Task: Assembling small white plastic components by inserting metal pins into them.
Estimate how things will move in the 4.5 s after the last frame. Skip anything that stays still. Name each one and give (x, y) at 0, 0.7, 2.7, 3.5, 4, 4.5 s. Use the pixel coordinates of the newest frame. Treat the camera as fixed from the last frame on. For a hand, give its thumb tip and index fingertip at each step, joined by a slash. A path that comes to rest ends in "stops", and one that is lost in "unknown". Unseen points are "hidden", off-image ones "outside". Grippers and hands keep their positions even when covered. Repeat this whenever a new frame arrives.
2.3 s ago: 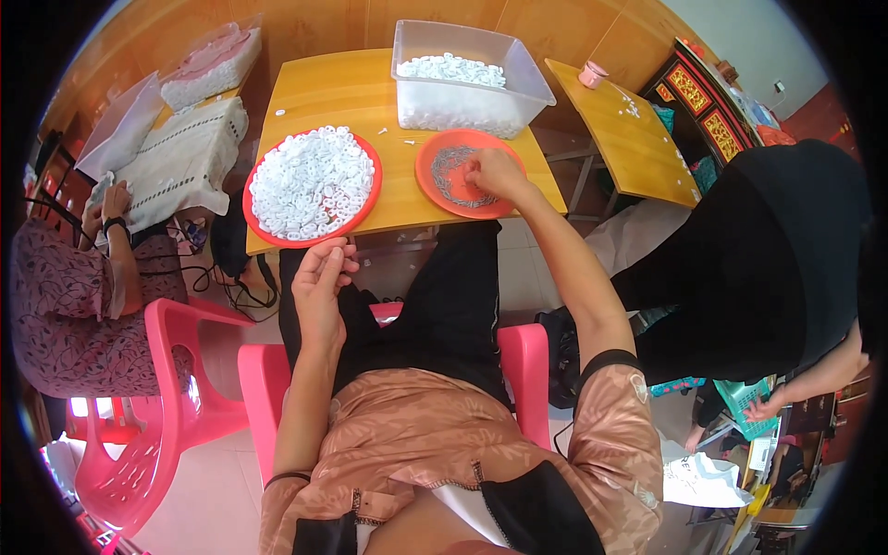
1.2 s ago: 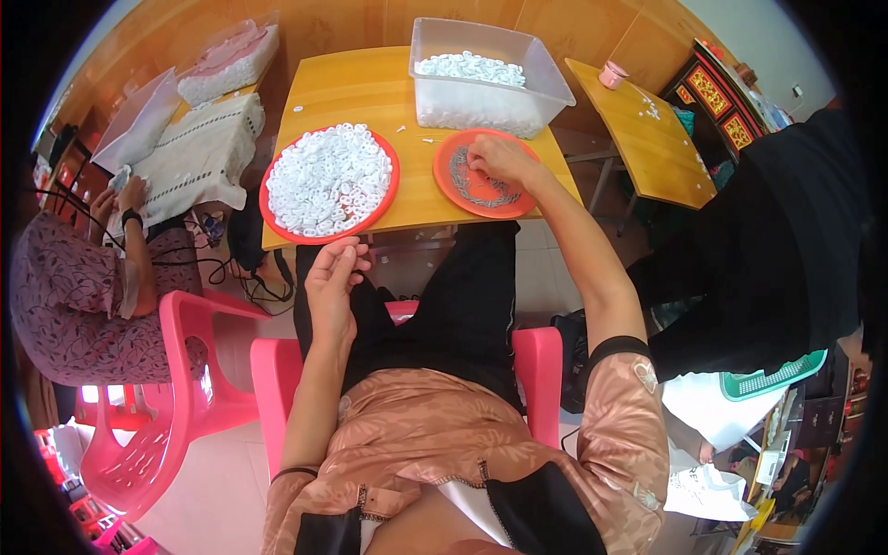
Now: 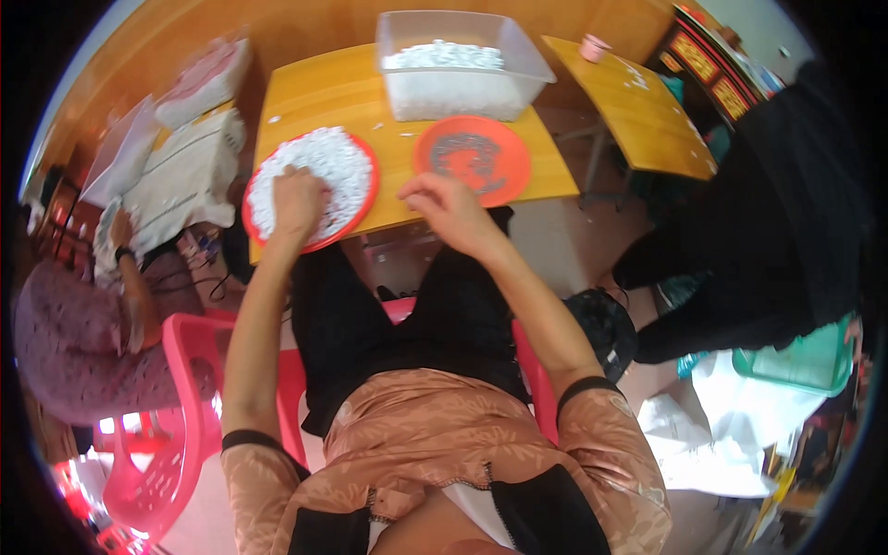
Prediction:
left hand: (326, 196)/(323, 194) (320, 178)/(319, 171) unknown
right hand: (413, 200)/(406, 196) (401, 217)/(393, 217) (395, 237)/(389, 235) (393, 254)/(384, 251) (377, 273)/(367, 268) (339, 279)/(333, 274)

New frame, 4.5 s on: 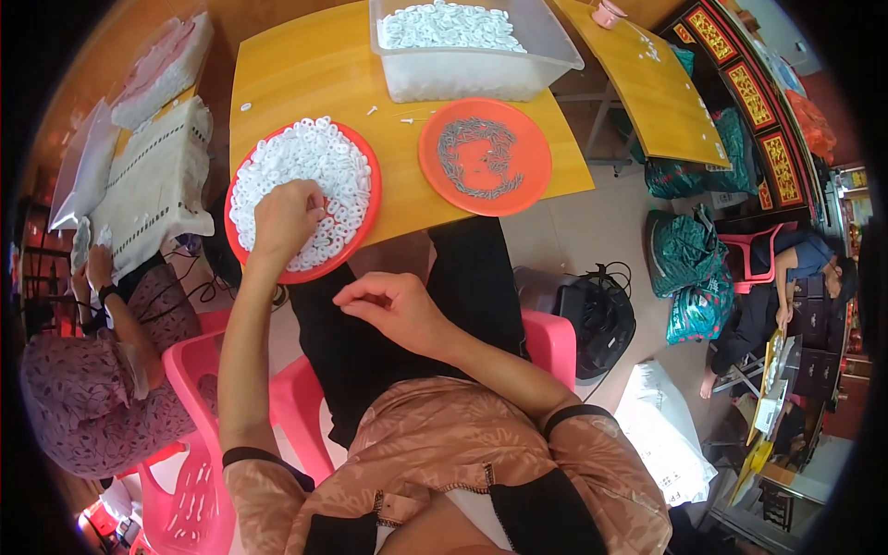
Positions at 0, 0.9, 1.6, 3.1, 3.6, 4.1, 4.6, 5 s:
small white plastic insert: hidden (328, 295) (332, 304) (347, 307) (361, 302) (345, 297) (355, 292) (335, 283)
small metal pin: hidden hidden hidden (356, 307) (355, 304) (355, 300) (347, 288) (342, 280)
left hand: (320, 214)/(316, 208) (327, 302)/(323, 288) (326, 307)/(315, 296) (346, 311)/(332, 287) (359, 308)/(354, 291) (347, 302)/(340, 283) (357, 300)/(351, 282) (334, 289)/(329, 273)
right hand: (353, 307)/(346, 300) (369, 309)/(354, 300) (365, 307)/(357, 298) (369, 303)/(366, 282) (373, 301)/(397, 289) (375, 301)/(370, 282) (373, 295)/(373, 289) (337, 200)/(344, 197)

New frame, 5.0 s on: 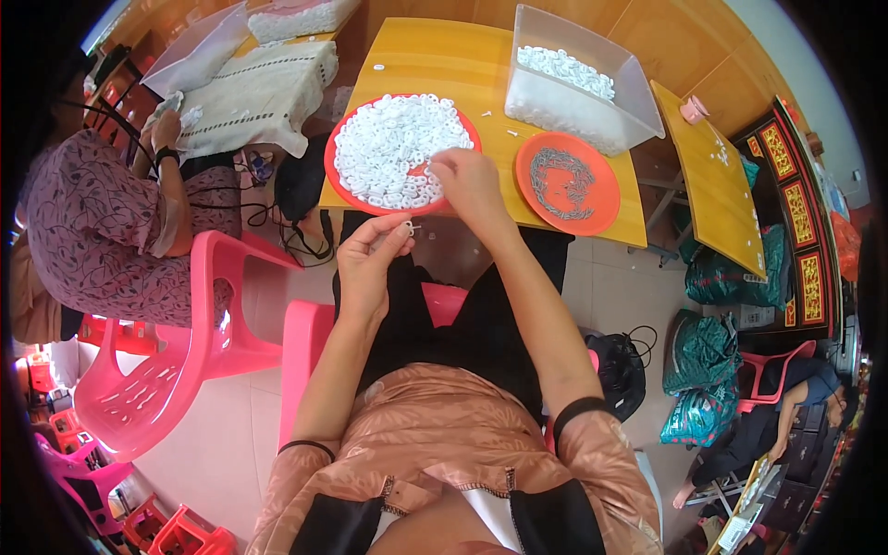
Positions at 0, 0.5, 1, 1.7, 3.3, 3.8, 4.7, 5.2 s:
white oval plastic housing: hidden hidden (429, 219) (445, 220) (419, 235) (407, 253) (411, 237) (412, 248)
left hand: (407, 230)/(408, 216) (395, 222)/(398, 210) (403, 226)/(407, 213) (412, 237)/(418, 224) (410, 246)/(409, 224) (410, 264)/(431, 238) (400, 235)/(422, 215) (399, 243)/(430, 224)
right hand: (437, 165)/(441, 167) (429, 156)/(428, 156) (443, 219)/(433, 203) (459, 221)/(450, 204) (437, 248)/(454, 221) (429, 262)/(460, 249) (419, 258)/(426, 238) (412, 264)/(428, 237)

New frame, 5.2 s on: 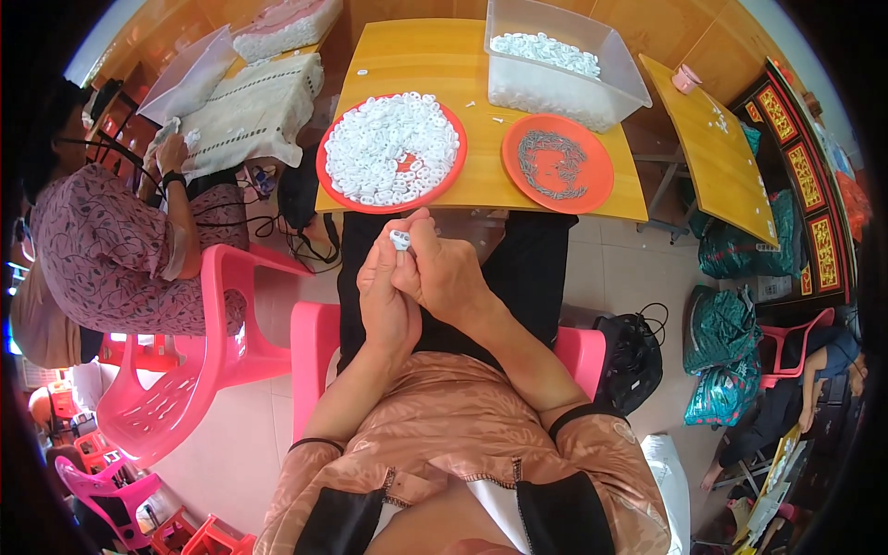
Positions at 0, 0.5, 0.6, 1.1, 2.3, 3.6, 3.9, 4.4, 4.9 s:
white oval plastic housing: (400, 240) (396, 233) (399, 230) (409, 216) hidden hidden hidden hidden hidden
left hand: (385, 235)/(415, 215) (384, 230)/(410, 211) (386, 228)/(411, 209) (403, 228)/(407, 201) (394, 221)/(400, 211) (423, 240)/(428, 228) (422, 241)/(425, 229) (426, 241)/(431, 224) (428, 242)/(433, 228)
right hand: (402, 255)/(415, 228) (398, 252)/(408, 230) (404, 244)/(408, 231) (428, 207)/(427, 234) (409, 154)/(411, 156) (559, 162)/(563, 161) (556, 162)/(559, 163) (561, 153)/(563, 149) (571, 158)/(569, 152)

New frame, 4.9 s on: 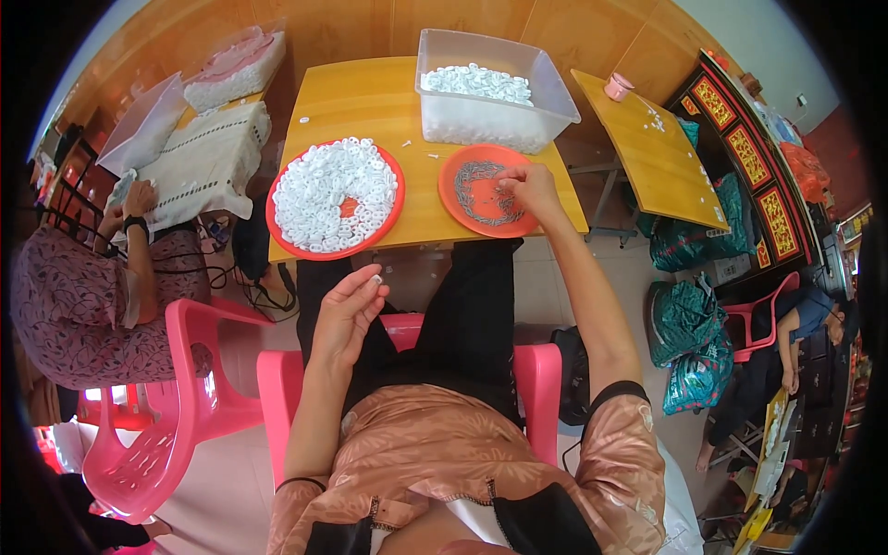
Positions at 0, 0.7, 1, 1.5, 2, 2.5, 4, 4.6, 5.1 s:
small white plastic insert: (377, 279) (358, 266) (353, 270) (354, 270) (355, 270) (356, 270) (356, 268) (361, 269) (339, 260)
small metal pin: hidden hidden hidden (359, 270) (359, 274) hidden (361, 271) (365, 270) (343, 257)
left hand: (375, 283)/(378, 269) (352, 273)/(352, 256) (353, 272)/(356, 257) (353, 272)/(354, 255) (354, 273)/(357, 256) (352, 272)/(357, 256) (354, 271)/(353, 255) (361, 272)/(361, 265) (334, 262)/(335, 256)
right hand: (506, 184)/(503, 178) (383, 269)/(373, 260) (373, 264)/(360, 257) (375, 268)/(367, 245) (377, 269)/(367, 250) unknown

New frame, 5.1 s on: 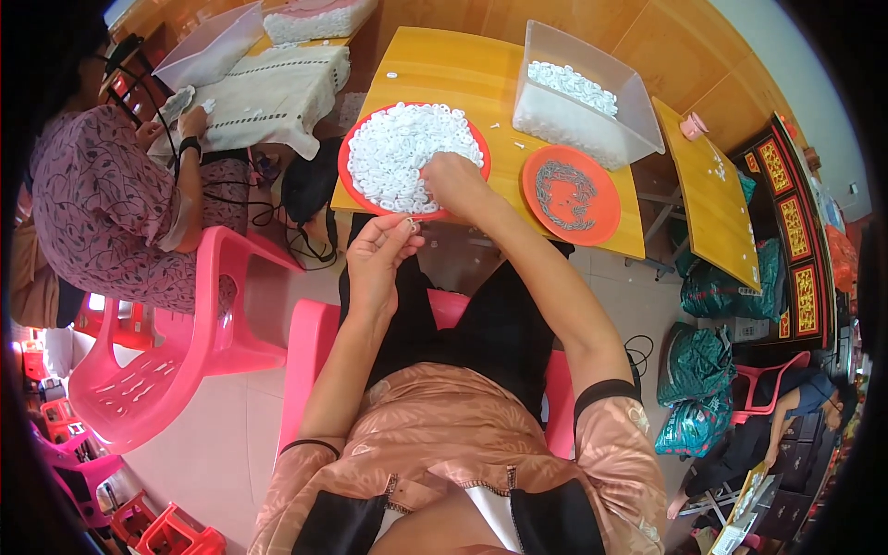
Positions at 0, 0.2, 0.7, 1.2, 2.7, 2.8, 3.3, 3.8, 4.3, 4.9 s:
small white plastic insert: (412, 223) (413, 226) (414, 226) (424, 233) (420, 252) (422, 253) hidden hidden hidden hidden
white oval plastic housing: hidden hidden (432, 209) (435, 230) (428, 247) (428, 249) (423, 238) (419, 237) (418, 255) (418, 243)
left hand: (408, 224)/(409, 218) (406, 225)/(408, 219) (408, 226)/(410, 220) (418, 233)/(416, 226) (430, 254)/(449, 231) (428, 257)/(450, 235) (419, 241)/(440, 231) (410, 233)/(432, 219) (407, 250)/(439, 232) (402, 236)/(432, 223)
right hand: (435, 181)/(435, 182) (427, 178)/(431, 176) (445, 207)/(436, 209) (451, 226)/(439, 220) (448, 248)/(461, 232) (448, 250)/(463, 236) (440, 240)/(423, 246) (426, 254)/(432, 243) (419, 268)/(437, 264) (426, 251)/(427, 252)

